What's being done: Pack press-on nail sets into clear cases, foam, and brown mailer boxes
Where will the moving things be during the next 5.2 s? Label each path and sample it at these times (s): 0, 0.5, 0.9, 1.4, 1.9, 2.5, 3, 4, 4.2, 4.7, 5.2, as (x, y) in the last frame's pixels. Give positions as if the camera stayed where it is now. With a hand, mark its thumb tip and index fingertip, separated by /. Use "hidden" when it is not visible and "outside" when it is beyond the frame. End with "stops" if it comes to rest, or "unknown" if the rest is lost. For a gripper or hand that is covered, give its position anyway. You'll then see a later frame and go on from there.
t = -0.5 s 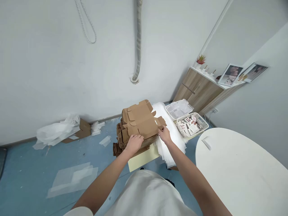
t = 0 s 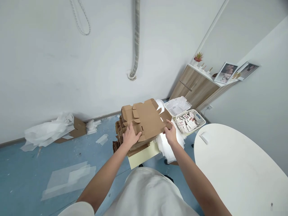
brown cardboard mailer box: (148, 119) (165, 124) (198, 143) (230, 183) (231, 185) (232, 184) (231, 182) (233, 185) (233, 185) (226, 181) (225, 181)
left hand: (141, 132)/(132, 123) (149, 130)/(146, 123) (181, 141)/(179, 130) (217, 166)/(213, 156) (219, 172)/(219, 162) (217, 188)/(222, 188) (220, 186)/(224, 187) (221, 185)/(232, 178) (221, 186)/(232, 176) (212, 170)/(211, 161) (213, 169)/(213, 166)
right hand: (165, 128)/(166, 121) (182, 135)/(189, 127) (227, 164)/(227, 158) outside/(259, 212) outside (257, 214)/(263, 213) (252, 195)/(251, 190) (243, 206)/(249, 194) (235, 211)/(244, 193) (229, 206)/(241, 192) (225, 202)/(238, 191)

